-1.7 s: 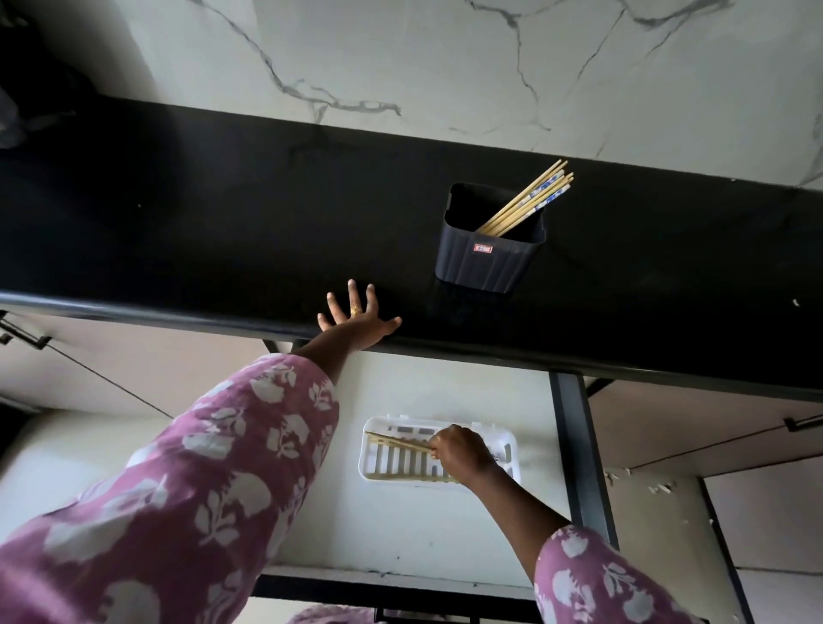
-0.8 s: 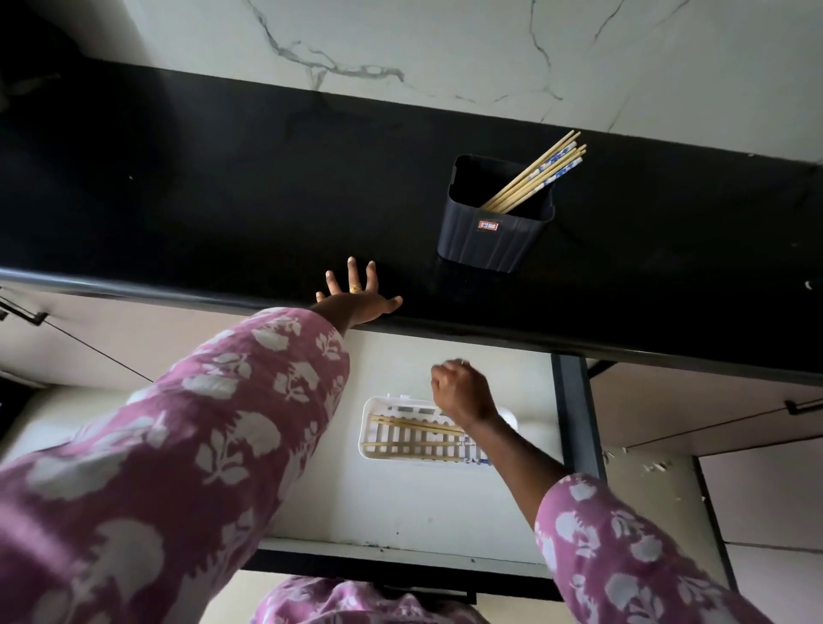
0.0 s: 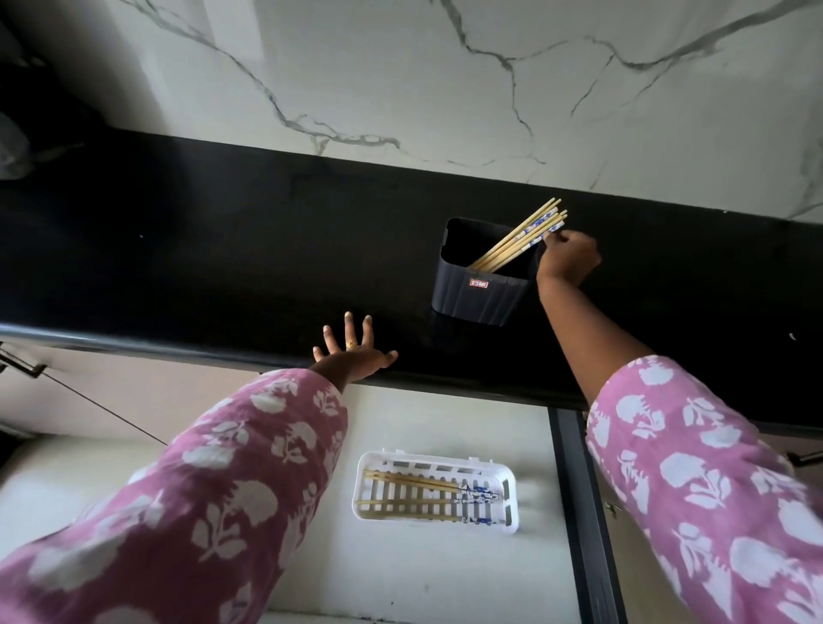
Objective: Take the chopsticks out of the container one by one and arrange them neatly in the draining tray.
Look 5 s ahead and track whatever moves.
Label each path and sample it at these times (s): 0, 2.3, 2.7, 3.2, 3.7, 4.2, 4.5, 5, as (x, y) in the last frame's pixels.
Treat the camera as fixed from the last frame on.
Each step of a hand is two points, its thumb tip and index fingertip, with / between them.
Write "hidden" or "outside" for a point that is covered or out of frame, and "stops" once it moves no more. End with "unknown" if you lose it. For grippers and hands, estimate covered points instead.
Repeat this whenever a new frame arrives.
wooden chopstick with blue-white end: (517, 253) (487, 257) (480, 298) (453, 364) (426, 457) (429, 483) (428, 482) hidden
left hand: (396, 349)/(370, 330) (463, 202)/(477, 203) (471, 251)/(485, 250) (406, 288)/(395, 290) (400, 352)/(370, 313) (399, 350)/(370, 314) (399, 350)/(370, 314) (398, 342)/(371, 326)
right hand: (554, 231)/(561, 233) (521, 325)/(521, 337) (477, 307)/(483, 304) (449, 375)/(451, 373) (431, 464)/(431, 466) (440, 486)/(436, 490) (437, 487)/(433, 494) (459, 501)/(448, 494)

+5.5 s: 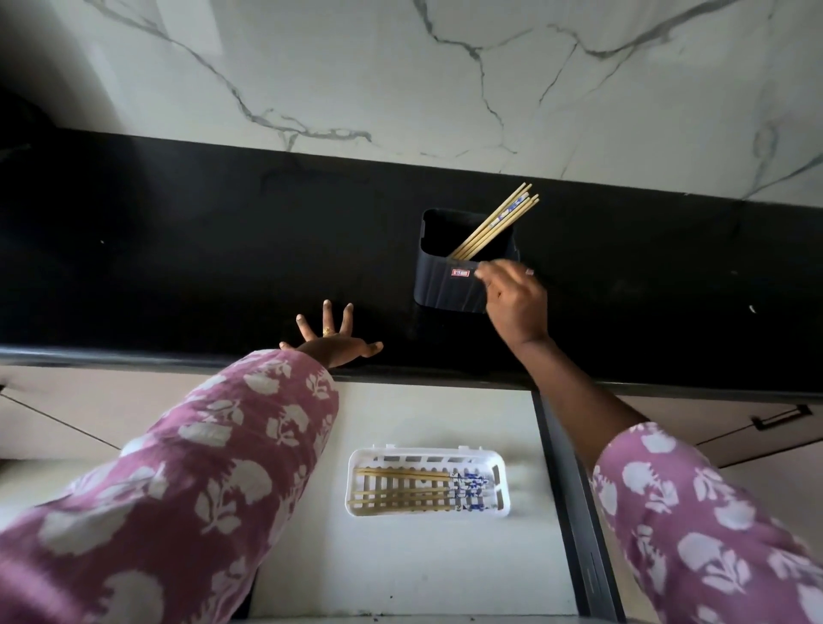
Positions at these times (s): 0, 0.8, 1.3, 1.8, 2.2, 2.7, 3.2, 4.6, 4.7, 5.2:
wooden chopstick with blue-white end: hidden (495, 238) (532, 210) (510, 236) (428, 406) (422, 477) (418, 474) hidden hidden hidden
right hand: (491, 269)/(481, 272) (507, 219)/(516, 223) (556, 177)/(555, 186) (542, 193)/(540, 192) (407, 376)/(407, 372) (396, 476)/(389, 482) (392, 468)/(387, 467) (502, 219)/(512, 227) (500, 227)/(507, 227) (502, 214)/(515, 220)

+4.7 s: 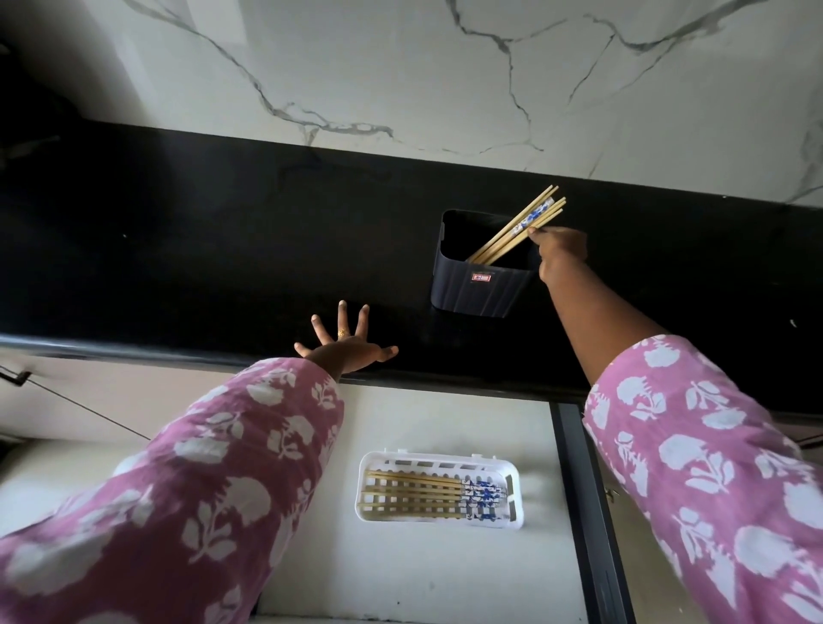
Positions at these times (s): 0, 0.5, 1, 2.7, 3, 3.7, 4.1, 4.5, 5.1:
wooden chopstick with blue-white end: (514, 243) (516, 241) (542, 232) (430, 483) (429, 483) hidden hidden hidden hidden
wooden chopstick with blue-white end: hidden hidden hidden (518, 245) (518, 245) (518, 245) (518, 245) (518, 242) (539, 228)
right hand: (524, 231)/(531, 231) (527, 217)/(541, 224) (549, 209)/(564, 217) (394, 480)/(388, 476) (378, 487)/(375, 476) (437, 360)/(426, 376) (536, 232)/(533, 232) (545, 209)/(558, 220) (577, 185)/(578, 196)

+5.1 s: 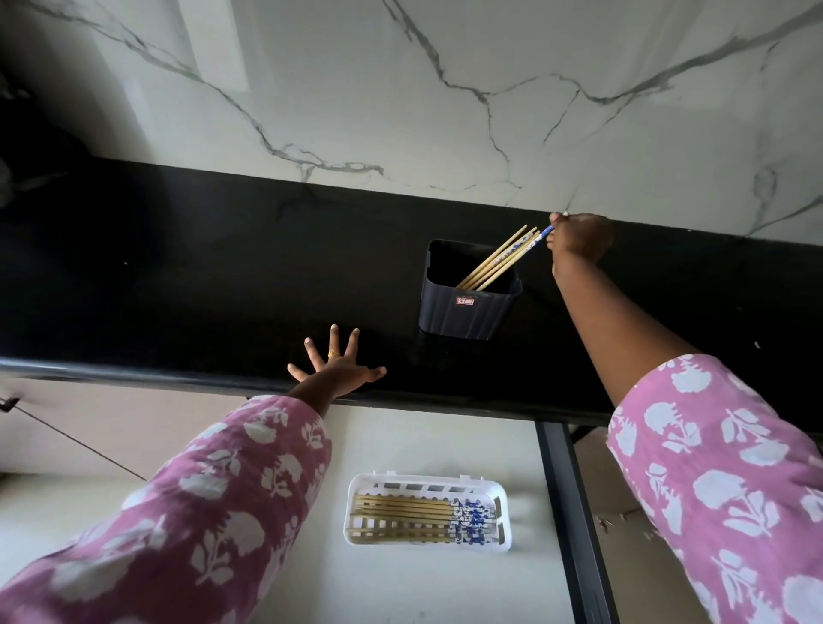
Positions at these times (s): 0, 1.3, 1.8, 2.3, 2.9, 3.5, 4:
wooden chopstick with blue-white end: (517, 256) (460, 293) (434, 355) (416, 489) (421, 502) hidden hidden
left hand: (385, 370)/(357, 332) (428, 238)/(446, 237) (392, 277)/(402, 291) (390, 374)/(341, 335) stops
right hand: (549, 217)/(551, 228) (483, 322)/(490, 341) (429, 376)/(434, 370) (438, 498)/(438, 507) (429, 501)/(427, 503) (466, 381)/(455, 383) (528, 253)/(537, 253)

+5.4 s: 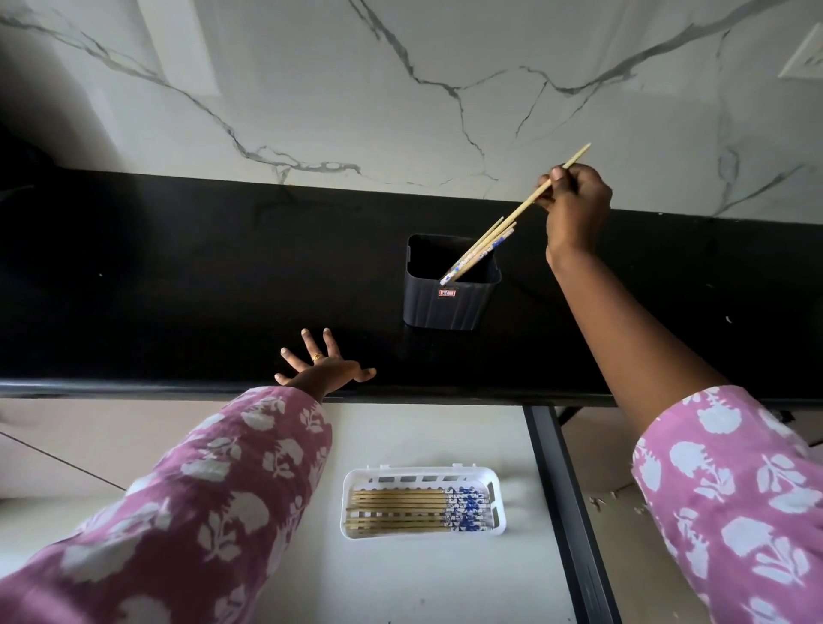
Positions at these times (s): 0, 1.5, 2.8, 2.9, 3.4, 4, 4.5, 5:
wooden chopstick with blue-white end: (517, 212) (418, 502) hidden hidden hidden hidden hidden hidden
wooden chopstick with blue-white end: hidden (475, 259) (475, 259) (475, 259) (475, 260) (486, 244) (486, 244) (439, 280)
left hand: (378, 368)/(328, 334) (377, 372)/(328, 332) (378, 368)/(329, 337) (378, 368)/(329, 335) (377, 369)/(328, 334) (377, 371)/(327, 331) (396, 287)/(371, 292) (406, 243)/(420, 242)
right hand: (556, 174)/(546, 174) (386, 497)/(377, 503) (472, 275)/(465, 277) (487, 258)/(483, 260) (509, 231)/(519, 234) (524, 212)/(522, 212) (567, 242)/(564, 242) (503, 317)/(499, 326)

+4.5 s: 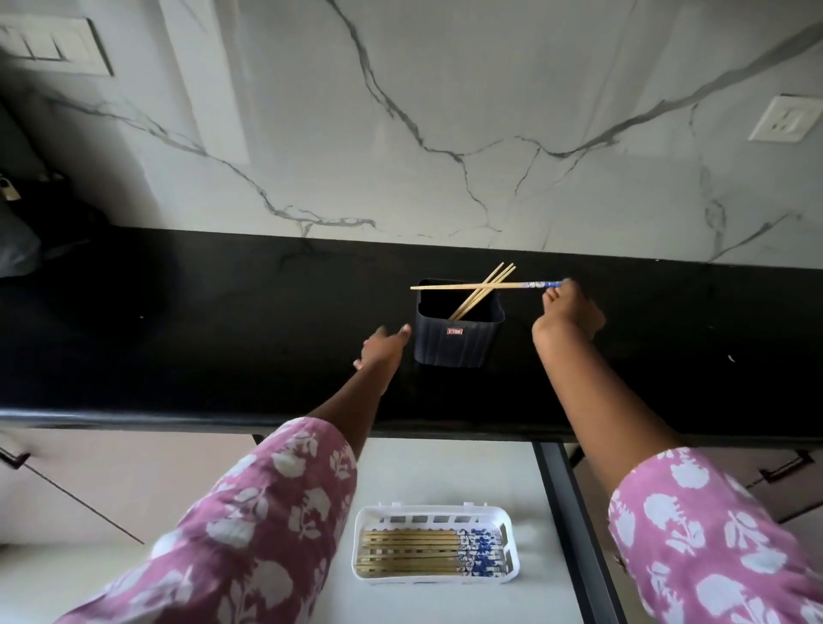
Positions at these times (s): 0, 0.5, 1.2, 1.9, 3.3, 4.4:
wooden chopstick with blue-white end: (489, 286) (446, 317) (437, 379) (418, 528) hidden hidden
left hand: (407, 325)/(384, 331) (417, 284)/(430, 283) (422, 327)/(424, 333) (392, 418)/(354, 371) (392, 406)/(355, 384) (391, 415)/(354, 371)
right hand: (561, 283)/(558, 283) (506, 352)/(503, 359) (436, 382)/(437, 373) (428, 529)/(424, 530) (464, 355)/(456, 360) (499, 275)/(504, 276)

